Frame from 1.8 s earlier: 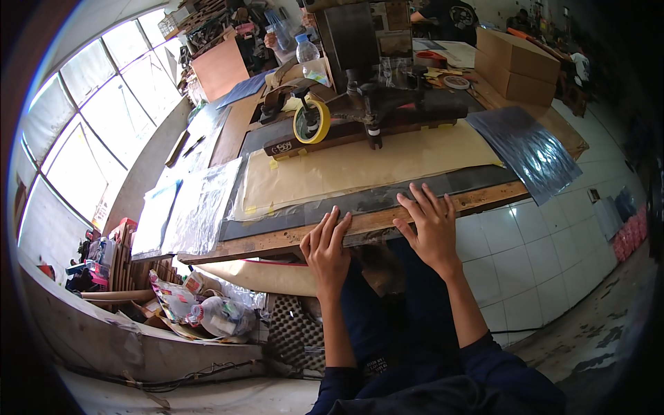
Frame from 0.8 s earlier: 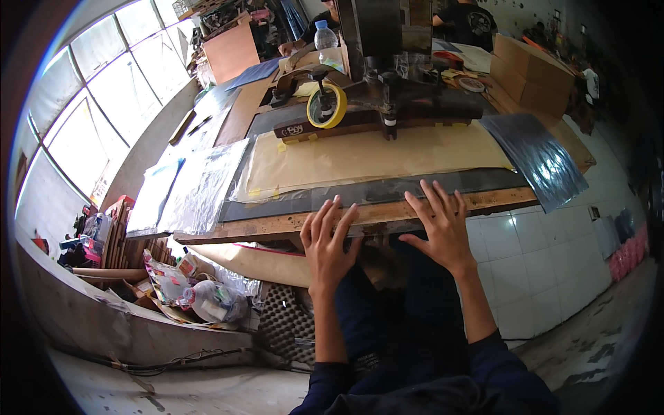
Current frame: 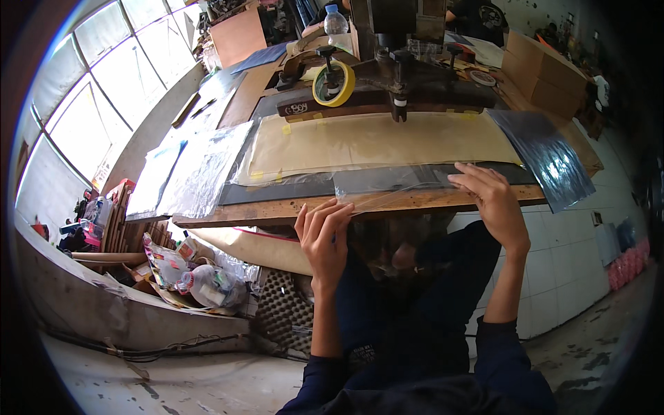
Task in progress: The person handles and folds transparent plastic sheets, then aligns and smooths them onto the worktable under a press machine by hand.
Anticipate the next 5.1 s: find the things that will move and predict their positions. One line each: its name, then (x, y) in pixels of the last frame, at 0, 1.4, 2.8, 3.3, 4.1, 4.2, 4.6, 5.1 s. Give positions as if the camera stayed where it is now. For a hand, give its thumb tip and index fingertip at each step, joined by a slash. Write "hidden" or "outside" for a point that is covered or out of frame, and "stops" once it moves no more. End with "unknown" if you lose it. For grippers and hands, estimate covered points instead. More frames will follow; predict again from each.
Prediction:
transparent plastic sheet: (399, 202) (401, 189) (416, 164) (412, 165) (405, 190) (399, 194) (395, 190) (394, 185)
left hand: (347, 216)/(350, 208) (334, 176)/(320, 163) (310, 120)/(298, 89) (336, 136)/(337, 132) (336, 162)/(349, 148) (352, 165)/(358, 146) (374, 177)/(367, 150) (355, 174)/(338, 150)
right hand: (467, 191)/(456, 178) (459, 163)/(458, 154) (557, 95)/(542, 87) (478, 123)/(476, 121) (470, 156)/(463, 152) (436, 157)/(431, 144) (410, 183)/(411, 156) (407, 205)/(413, 171)

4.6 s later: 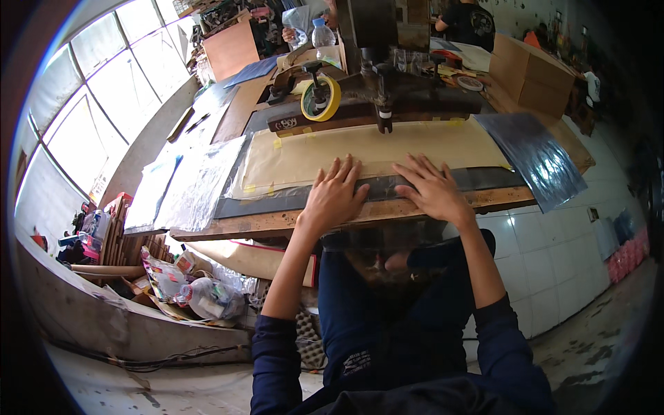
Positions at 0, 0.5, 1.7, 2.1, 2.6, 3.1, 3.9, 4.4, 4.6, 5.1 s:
transparent plastic sheet: (384, 199) (383, 194) (376, 178) stops
left hand: (363, 187)/(355, 161) (344, 185)/(327, 162) (315, 169)/(313, 161) (315, 169)/(316, 163) (317, 171)/(318, 163) (318, 172)/(318, 164) stops
right hand: (398, 191)/(399, 165) (395, 214)/(400, 179) unknown

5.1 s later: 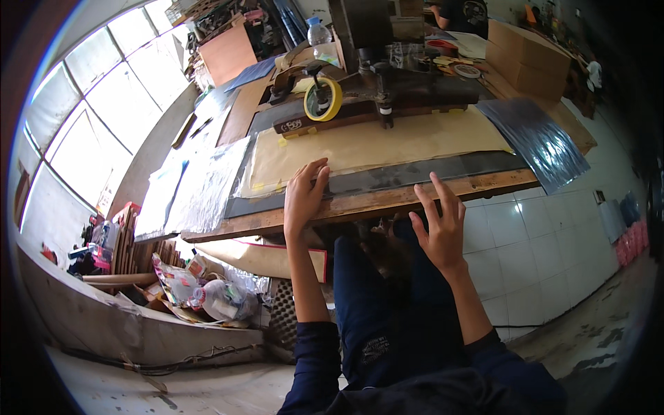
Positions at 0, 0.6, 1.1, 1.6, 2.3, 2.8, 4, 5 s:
right hand: (413, 215)/(419, 189) (416, 215)/(418, 189) (418, 215)/(418, 191) (418, 215)/(418, 191) (417, 215)/(417, 191) (417, 215)/(418, 191) (405, 206)/(421, 187) (389, 188)/(388, 170)

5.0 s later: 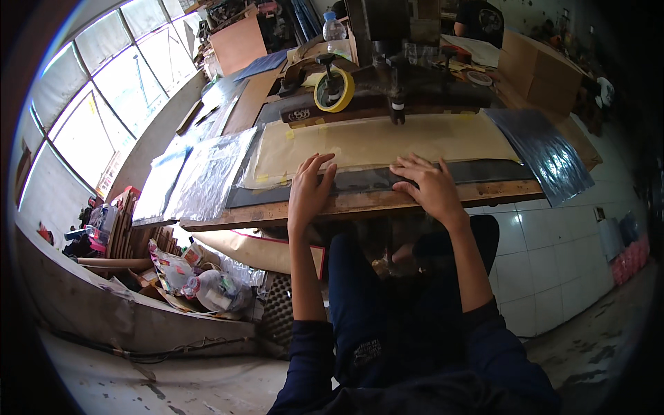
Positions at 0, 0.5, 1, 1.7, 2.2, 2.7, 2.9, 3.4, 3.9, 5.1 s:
transparent plastic sheet: (388, 166) (387, 168) (385, 165) (382, 161) (388, 162) (388, 185) (387, 193) (388, 203) (401, 186) (390, 148)
left hand: (333, 166)/(329, 157) (316, 159)/(323, 154) (315, 159)/(321, 154) (321, 159)/(326, 155) (338, 166)/(336, 156) (346, 174)/(339, 159) (342, 171)/(339, 159) (341, 168)/(337, 160) (352, 174)/(345, 162) (252, 132)/(252, 118)
right hand: (395, 187)/(394, 169) (389, 209)/(392, 179) (387, 188)/(390, 177) (392, 164)/(398, 163) (413, 149)/(417, 148) (428, 181)/(431, 177) (437, 187)/(440, 183) (436, 229)/(439, 221) (436, 154)/(436, 139) (519, 81)/(515, 99)

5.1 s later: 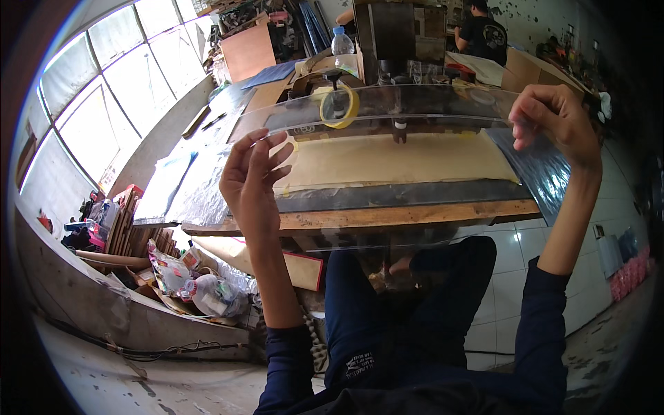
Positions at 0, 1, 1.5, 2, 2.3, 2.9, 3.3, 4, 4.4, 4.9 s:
transparent plastic sheet: (394, 166) (409, 173) (404, 174) (401, 176) (416, 162) (410, 158) (396, 193) (400, 203) (417, 231) (441, 249)
left hand: (262, 142)/(262, 128) (297, 144)/(298, 129) (281, 148)/(280, 134) (281, 150)/(282, 139) (293, 125)/(290, 112) (286, 136)/(288, 131) (322, 136)/(317, 135) (344, 183)/(333, 155) (351, 227)/(340, 198) (400, 255)/(371, 204)
right hand: (523, 105)/(518, 122) (546, 118)/(529, 130) (541, 123)/(515, 131) (520, 139)/(512, 138) (548, 117)/(543, 115) (543, 108)/(538, 105) (460, 162)/(460, 158) (465, 172)/(464, 170) (477, 215)/(470, 194) (483, 240)/(470, 221)

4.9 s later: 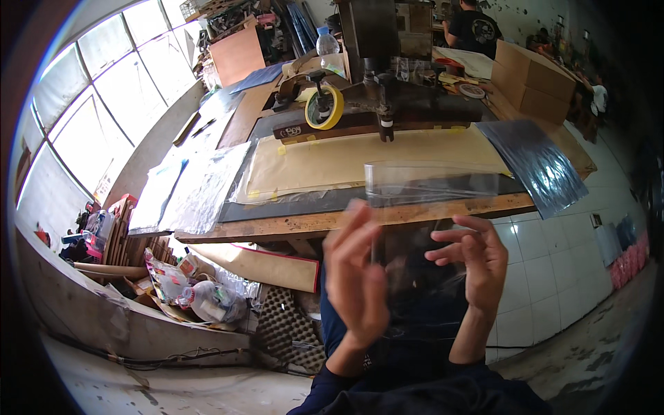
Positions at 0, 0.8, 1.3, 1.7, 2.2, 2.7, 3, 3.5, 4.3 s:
transparent plastic sheet: (425, 249) (408, 262) (413, 271) (414, 275) (411, 280) (418, 281) (416, 281) stops
left hand: (380, 258)/(350, 208) (360, 239)/(366, 222) (357, 238)/(370, 229) (357, 240)/(378, 227) (347, 234)/(372, 234) (357, 239)/(382, 230) (350, 238)/(378, 234) (349, 237)/(374, 233) (351, 247)/(370, 253)
right hand: (468, 237)/(454, 218) (449, 252)/(440, 249) (458, 247)/(446, 240) (470, 235)/(455, 235) (463, 237)/(449, 237) (475, 236)/(458, 234) (477, 236)/(457, 235) (481, 234)/(456, 233) (481, 242)/(457, 242)

